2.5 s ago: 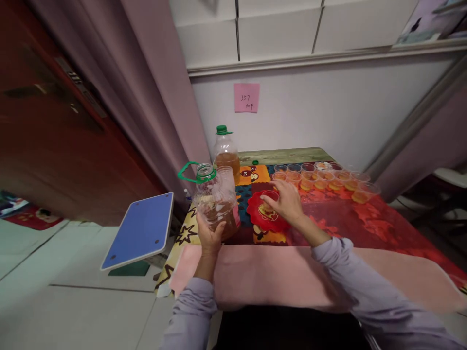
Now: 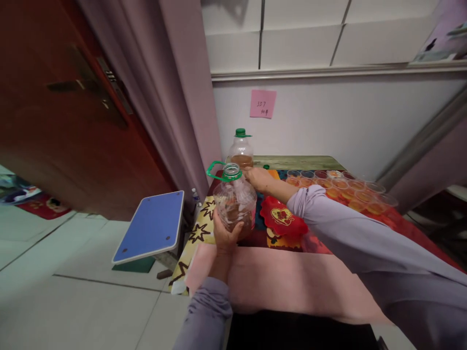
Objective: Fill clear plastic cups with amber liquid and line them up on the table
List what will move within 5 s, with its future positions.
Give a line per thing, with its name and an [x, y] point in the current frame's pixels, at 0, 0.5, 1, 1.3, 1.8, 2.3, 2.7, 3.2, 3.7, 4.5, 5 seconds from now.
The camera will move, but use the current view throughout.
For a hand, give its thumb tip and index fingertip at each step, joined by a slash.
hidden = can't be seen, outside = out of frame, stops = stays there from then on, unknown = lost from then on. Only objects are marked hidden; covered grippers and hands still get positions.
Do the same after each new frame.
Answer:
open clear plastic jug with green handle: [235, 200] [237, 201] [235, 200] [232, 202] [232, 202] [228, 199] [247, 204] [251, 207] [254, 206] stops
clear plastic cup: hidden [250, 175] [280, 193] [284, 206] stops
left hand: [241, 222]/[218, 205] [242, 223]/[218, 205] [242, 221]/[218, 204] [242, 220]/[219, 203] [241, 221]/[219, 204] [240, 217]/[216, 201] [253, 221]/[231, 193] [257, 225]/[240, 193] [258, 224]/[243, 192] [254, 224]/[245, 194] [253, 223]/[245, 193]
right hand: [245, 179]/[240, 179] [247, 178]/[246, 177] [286, 191]/[284, 194] [290, 209]/[288, 211] [257, 212]/[261, 199] [238, 225]/[247, 203] [237, 229]/[239, 214] [242, 229]/[236, 218] [245, 230]/[239, 226] [248, 228]/[243, 231] [247, 228]/[242, 231]

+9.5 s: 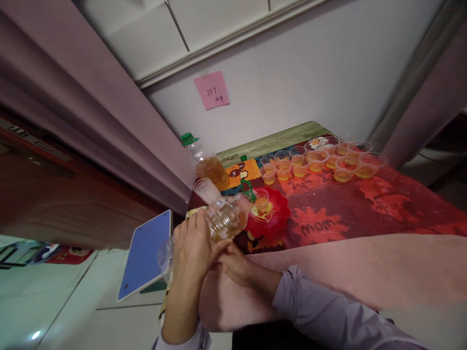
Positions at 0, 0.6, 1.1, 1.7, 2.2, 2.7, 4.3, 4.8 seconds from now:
open clear plastic jug with green handle: [221, 221] [203, 218] [192, 228] [195, 224] [195, 224] [195, 221] [202, 222] [203, 222]
clear plastic cup: [261, 201] [261, 201] [261, 201] [260, 205] [260, 200] [314, 171] [326, 175] [326, 175]
left hand: [226, 239]/[204, 212] [219, 239]/[182, 221] [207, 243]/[190, 230] [207, 244]/[192, 229] [209, 241]/[191, 228] [209, 239]/[191, 227] [211, 244]/[191, 228] [211, 245]/[191, 228]
right hand: [206, 257]/[210, 254] [213, 246]/[218, 220] [210, 253]/[216, 221] [255, 202]/[259, 188] [255, 202]/[258, 188] [305, 174]/[314, 160] [207, 194]/[204, 192] [207, 189]/[208, 189]

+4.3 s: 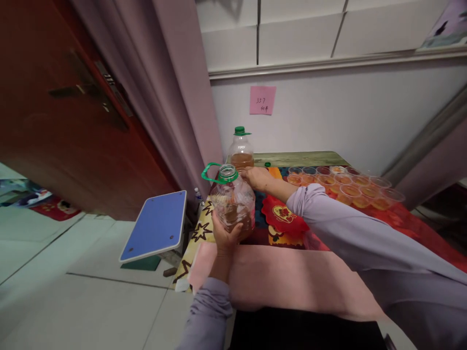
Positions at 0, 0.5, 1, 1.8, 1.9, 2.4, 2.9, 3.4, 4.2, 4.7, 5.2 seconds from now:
open clear plastic jug with green handle: [233, 202] [234, 202] [231, 202] [231, 202] [230, 201] [228, 201] [245, 200] [246, 205] [253, 203] stops
clear plastic cup: hidden [244, 176] [285, 198] [285, 203] stops
left hand: [240, 223]/[218, 206] [241, 223]/[219, 206] [241, 221]/[219, 206] [241, 222]/[221, 206] [240, 223]/[221, 206] [242, 218]/[218, 203] [247, 218]/[228, 194] [245, 218]/[233, 193] [249, 217]/[241, 194] stops
right hand: [244, 179]/[239, 178] [245, 175]/[244, 175] [291, 200]/[288, 202] [252, 214]/[254, 197] [243, 218]/[248, 199] [243, 218]/[244, 198] [251, 217]/[238, 208] [248, 224]/[234, 215] [255, 221]/[236, 222] [256, 220]/[236, 222] [260, 219]/[236, 220]

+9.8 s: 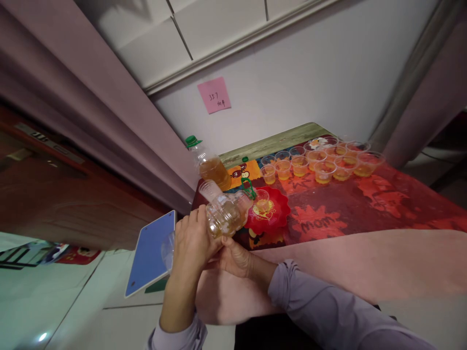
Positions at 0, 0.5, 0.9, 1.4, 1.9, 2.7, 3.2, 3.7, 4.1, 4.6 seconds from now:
open clear plastic jug with green handle: [223, 217] [223, 217] [223, 217] [223, 217] [221, 213] [185, 227] [192, 226] stops
clear plastic cup: [261, 202] [261, 202] [261, 202] [261, 202] [261, 202] [261, 202] [261, 201] [263, 198] [279, 179] [307, 174]
left hand: [218, 234]/[208, 212] [218, 233]/[207, 212] [219, 233]/[208, 212] [218, 232]/[209, 213] [226, 231]/[204, 209] [205, 240]/[182, 231] [206, 240]/[186, 230] stops
right hand: [222, 237]/[205, 242] [221, 236]/[205, 242] [223, 237]/[206, 242] [223, 236]/[207, 244] [219, 238]/[212, 228] [210, 246]/[215, 220] [251, 203]/[255, 192] [257, 203]/[262, 192] [267, 186]/[276, 175] [301, 176]/[309, 165]

